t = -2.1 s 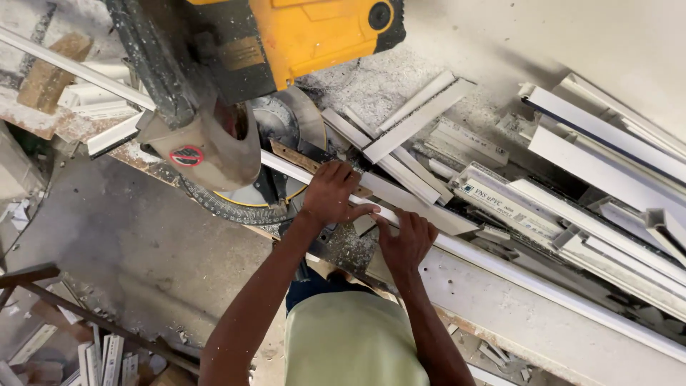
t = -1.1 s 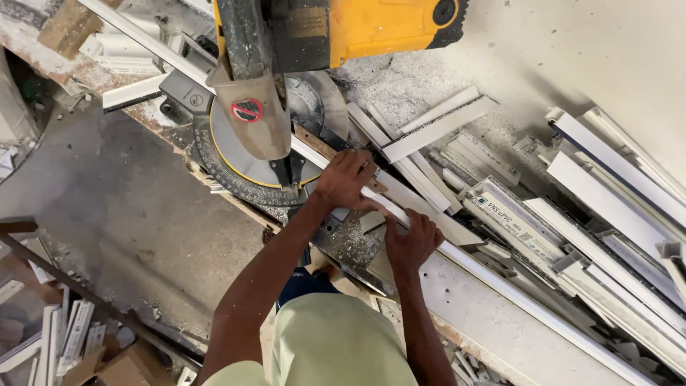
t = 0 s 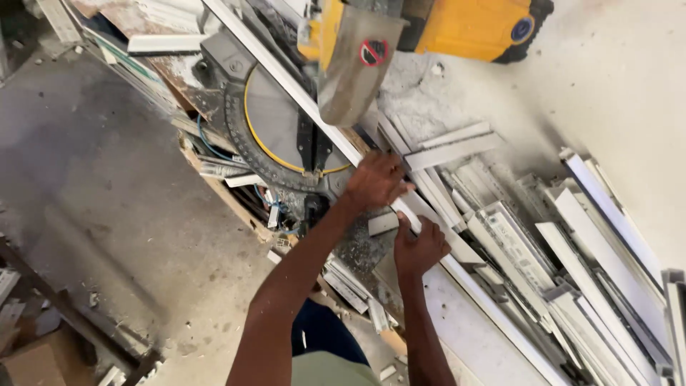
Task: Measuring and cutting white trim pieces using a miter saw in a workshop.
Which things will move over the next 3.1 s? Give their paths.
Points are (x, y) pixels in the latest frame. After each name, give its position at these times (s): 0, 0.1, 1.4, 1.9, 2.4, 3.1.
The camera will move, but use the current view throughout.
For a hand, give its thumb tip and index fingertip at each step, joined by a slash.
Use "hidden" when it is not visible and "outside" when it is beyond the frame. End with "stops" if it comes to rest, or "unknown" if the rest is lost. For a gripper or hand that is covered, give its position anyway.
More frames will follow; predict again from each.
white trim strip with black edge: (257, 51) (245, 48) (256, 62) (278, 71) (269, 73) (193, 59)
long white trim length with black edge: (482, 300) (483, 297) (476, 278) (472, 282) (471, 277) (467, 275)
yellow and black miter saw: (348, 80) (348, 80) (348, 80) (372, 81) (373, 98) (352, 69)
left hand: (413, 186)/(398, 170) (417, 190)/(402, 176) (423, 182)/(405, 175) (428, 180)/(410, 177) (424, 177)/(410, 177) (417, 185)/(405, 187)

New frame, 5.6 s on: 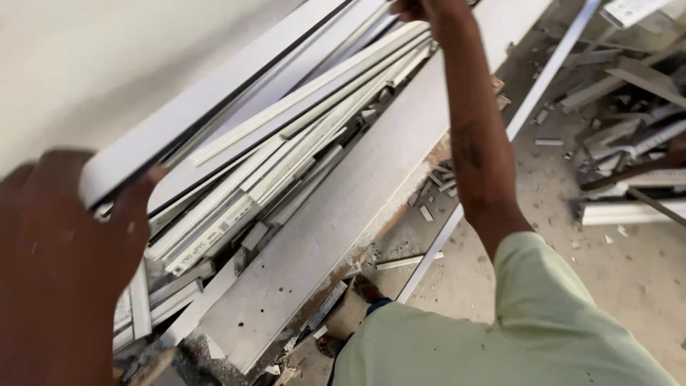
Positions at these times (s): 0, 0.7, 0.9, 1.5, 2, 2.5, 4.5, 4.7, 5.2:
left hand: (155, 178)/(101, 185) (321, 362)/(321, 366) outside outside outside outside outside outside unknown

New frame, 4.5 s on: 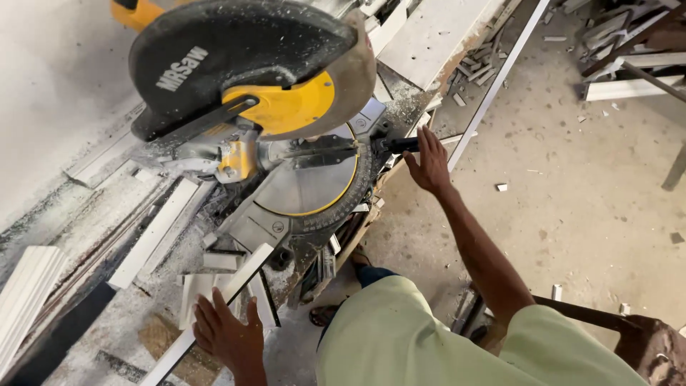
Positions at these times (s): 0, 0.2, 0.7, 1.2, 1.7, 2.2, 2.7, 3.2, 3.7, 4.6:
white trim strip with black edge: (177, 348) (187, 356) (192, 361) (198, 366) (204, 372) stops
left hand: (248, 302)/(212, 295) (234, 314)/(215, 303) unknown
right hand: (405, 155)/(418, 132) (402, 147)/(397, 137) (406, 137)/(408, 134) (403, 126)/(406, 119) (403, 137)/(401, 119) (404, 141)/(404, 127) (406, 144)/(409, 136) (395, 171)/(407, 135) (395, 139)/(401, 118) (402, 167)/(407, 155)

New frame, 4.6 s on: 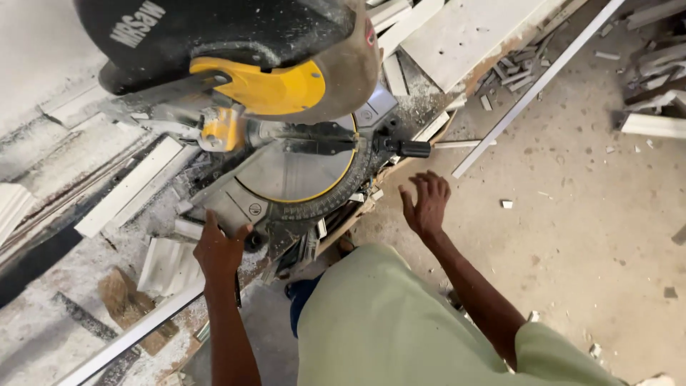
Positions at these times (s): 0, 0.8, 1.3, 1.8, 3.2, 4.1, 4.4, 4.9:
yellow and black miter saw: (273, 107) (293, 116) (297, 113) (299, 127) (298, 128) (299, 135) (289, 136) (297, 133)
left hand: (254, 231)/(208, 215) (266, 229)/(211, 215) (268, 223)/(216, 211) (274, 215)/(224, 209) (278, 208)/(231, 200) (277, 209)/(230, 201) (287, 238)/(259, 220) (283, 265)/(304, 266)
right hand: (402, 196)/(413, 185) (392, 148)/(412, 167) (381, 172)/(395, 196) (334, 210)/(333, 236) (308, 211)/(295, 232) (313, 212)/(295, 232) (292, 238)/(313, 232) (319, 238)/(317, 247)

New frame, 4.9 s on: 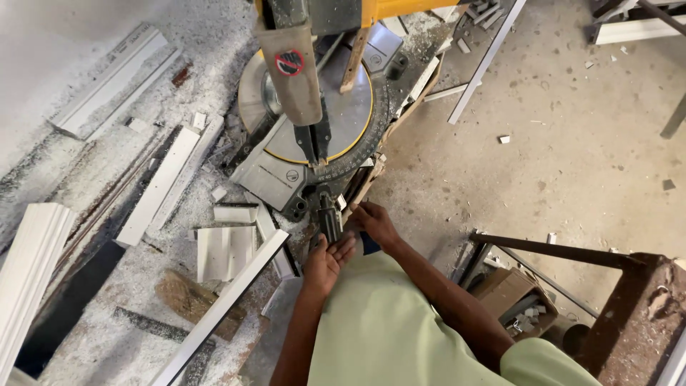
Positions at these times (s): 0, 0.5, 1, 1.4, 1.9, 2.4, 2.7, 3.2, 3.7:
yellow and black miter saw: (311, 96) (300, 94) (282, 105) (276, 113) (288, 112) (269, 118) (279, 113) (310, 87) (304, 80)
narrow wooden strip: (355, 59) (355, 59) (355, 59) (355, 59) (355, 59) (355, 59) (355, 59) (276, 122) (86, 273)
left hand: (321, 236)/(340, 234) (311, 239)/(330, 237) (319, 240)/(326, 240) (299, 245)/(319, 241) (311, 245)/(324, 243) (317, 248)/(307, 250) (300, 255)/(316, 253) (304, 250)/(309, 244) (301, 243)/(320, 241)
right hand: (352, 203)/(350, 212) (354, 207)/(353, 216) (356, 204)/(355, 213) (357, 200)/(356, 210) (348, 202)/(349, 209) (353, 195)/(353, 204) (345, 145)/(350, 130) (345, 103)/(337, 91) (242, 205)/(221, 203)

